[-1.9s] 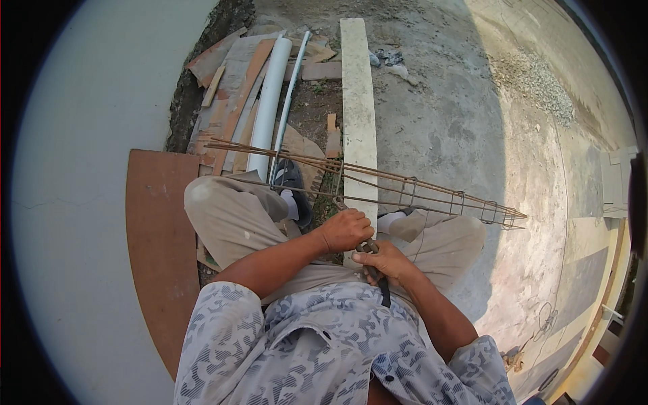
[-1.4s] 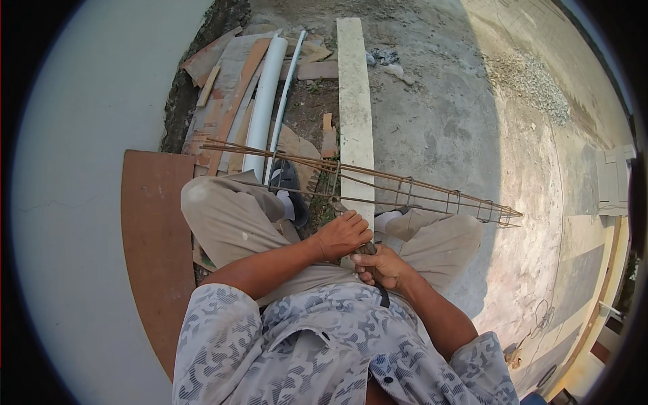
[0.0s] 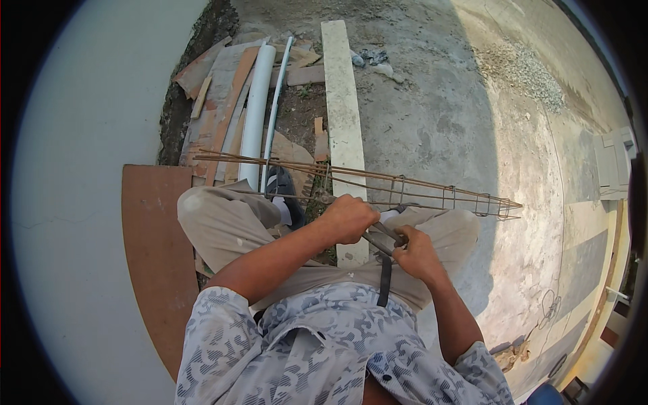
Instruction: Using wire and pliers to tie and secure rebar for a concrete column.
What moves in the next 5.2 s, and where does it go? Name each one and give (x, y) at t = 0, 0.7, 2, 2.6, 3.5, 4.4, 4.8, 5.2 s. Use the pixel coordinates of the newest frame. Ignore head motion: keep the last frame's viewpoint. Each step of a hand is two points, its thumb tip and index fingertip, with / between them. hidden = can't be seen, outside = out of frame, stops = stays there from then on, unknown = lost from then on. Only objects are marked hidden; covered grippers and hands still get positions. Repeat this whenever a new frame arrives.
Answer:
metal pincer pliers: (379, 235) (345, 150) (365, 144) (348, 140) (353, 133) (346, 136) stops
thin tie wire: hidden (489, 270) (441, 215) (416, 225) (431, 184) (419, 204) (419, 242) (414, 251)
left hand: (355, 225)/(363, 220) (348, 153)/(358, 122) (359, 147)/(368, 107) (356, 126)/(353, 121) (353, 137)/(367, 115) (377, 139)/(373, 134) (357, 136)/(362, 142) (375, 173)/(376, 180)
right hand: (397, 247)/(398, 229) (499, 205)/(499, 193) (446, 222)/(445, 216) (414, 227)/(415, 220) (430, 185)/(425, 184) (425, 208)/(423, 203) (426, 253)/(424, 244) (426, 256)/(432, 241)

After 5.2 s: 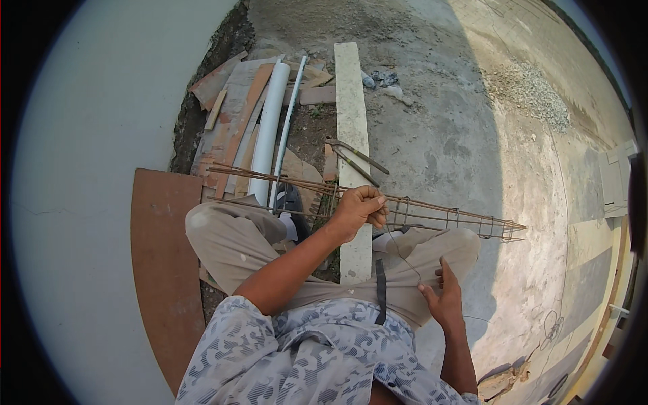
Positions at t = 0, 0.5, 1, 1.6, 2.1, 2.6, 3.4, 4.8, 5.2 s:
thin tie wire: (415, 271) (372, 219) (370, 221) (357, 222) (338, 221) (325, 211) (404, 227) (337, 216) (376, 244)
left hand: (381, 196)/(382, 202) (328, 185)/(324, 176) (326, 194)/(322, 192) (338, 186)/(329, 186) (332, 185)/(321, 183) (328, 188)/(318, 186) (330, 193)/(325, 188) (331, 199)/(326, 194) (329, 194)/(331, 193)
right hand: (427, 277)/(434, 262) (371, 220)/(365, 221) (372, 222)/(370, 220) (358, 223)/(357, 221) (339, 223)/(334, 224) (324, 209)/(318, 211) (350, 187)/(352, 187) (337, 219)/(341, 222) (385, 251)/(394, 251)

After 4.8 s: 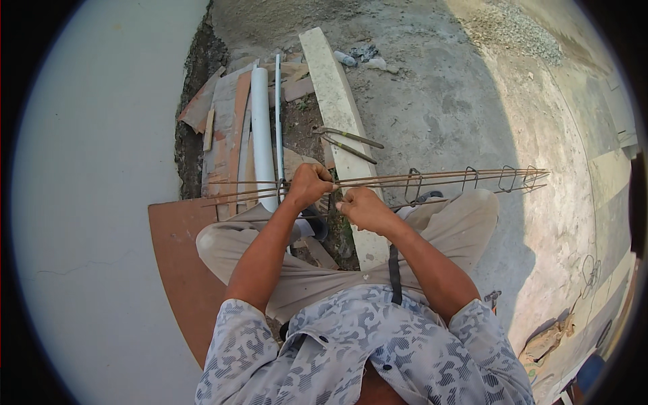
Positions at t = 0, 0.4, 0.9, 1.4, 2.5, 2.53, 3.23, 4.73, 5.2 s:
metal pincer pliers: (347, 142) (347, 142) (347, 142) (347, 142) (341, 139) (343, 139) (356, 46) (355, 141) (374, 151)
thin tie wire: (342, 202) (385, 223) (406, 269) (348, 206) (442, 174) (430, 155) (367, 126) (345, 97) (370, 85)
left hand: (333, 186)/(327, 182) (329, 182)/(332, 181) (335, 183)/(340, 180) (334, 182)/(337, 178) (341, 189)/(340, 180) (342, 188)/(341, 179) (341, 167)/(336, 172) (330, 150)/(334, 155) (363, 164)/(361, 140)
right hand: (341, 205)/(347, 207) (390, 230)/(401, 227) (404, 277)/(413, 267) (346, 213)/(352, 208) (354, 168)/(356, 161) (357, 160)/(357, 149) (332, 71)/(338, 66) (353, 128)/(348, 122) (378, 138)/(379, 135)

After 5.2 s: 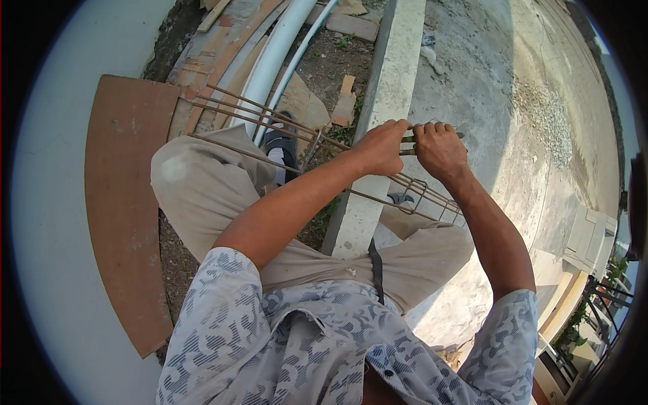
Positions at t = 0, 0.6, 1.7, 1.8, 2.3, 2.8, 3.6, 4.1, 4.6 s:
metal pincer pliers: (407, 145) (416, 134) (427, 147) (428, 142) (423, 137) (424, 154) (416, 177) (407, 160) (404, 149)
thin tie wire: (459, 95) (518, 129) hidden hidden (518, 90) (499, 153) (452, 244) (445, 179) (454, 161)
left hand: (393, 153)/(404, 128) (414, 161)/(405, 153) (423, 160)/(418, 145) (421, 154)/(415, 145) (421, 162)/(419, 145) (410, 166)/(418, 146) (399, 169)/(407, 167) (390, 168)/(394, 154) (410, 135)/(397, 134)
right hand: (422, 139)/(424, 136) (439, 126)/(432, 107) (446, 151)/(446, 146) (443, 138)/(442, 131) (436, 152)/(439, 140) (439, 156)/(443, 148) (423, 208)/(428, 202) (441, 180)/(440, 176) (455, 163)/(456, 159)

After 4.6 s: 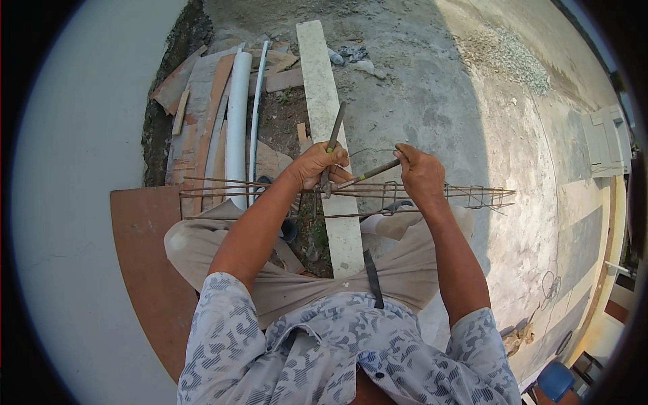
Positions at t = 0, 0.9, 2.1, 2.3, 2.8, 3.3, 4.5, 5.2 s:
metal pincer pliers: (346, 164) (332, 118) (325, 119) stops
thin tie wire: (397, 151) (432, 211) (436, 244) (430, 252) (402, 196) (445, 237) (446, 243) (452, 248)
left hand: (346, 151)/(340, 155) (336, 135)/(337, 119) (369, 220)/(353, 232) (376, 235)/(356, 244) (305, 195)/(295, 186) (278, 196)/(265, 199) (273, 191)/(264, 194) (281, 191)/(271, 184)
right hand: (398, 152)/(400, 148) (434, 216)/(432, 213) (440, 247)/(436, 241) (432, 258)/(431, 252) (395, 204)/(402, 204) (395, 198)/(397, 191) (396, 194)/(399, 186) (401, 188)/(405, 180)

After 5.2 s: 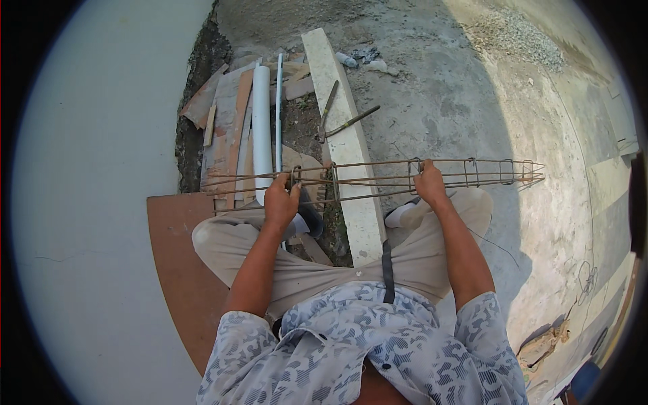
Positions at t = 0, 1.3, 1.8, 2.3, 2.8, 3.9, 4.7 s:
rusty rebar cage: (375, 179) (462, 161) (463, 171) (459, 174) (456, 177) (438, 179) (440, 179)
thin tie wire: (476, 235) (501, 138) (500, 153) (481, 160) (400, 186) (380, 191) (382, 195)
left hand: (300, 185)/(291, 180) (387, 170)/(381, 172) (400, 180)/(398, 180) (399, 184)/(396, 181) (385, 183)/(380, 174) (351, 168)/(352, 160) (357, 165)/(356, 171)
right hand: (418, 176)/(422, 168) (499, 160)/(498, 155) (497, 171)/(496, 167) (474, 170)/(472, 180) (398, 188)/(398, 186) (374, 192)/(377, 190) (377, 196)/(380, 194)

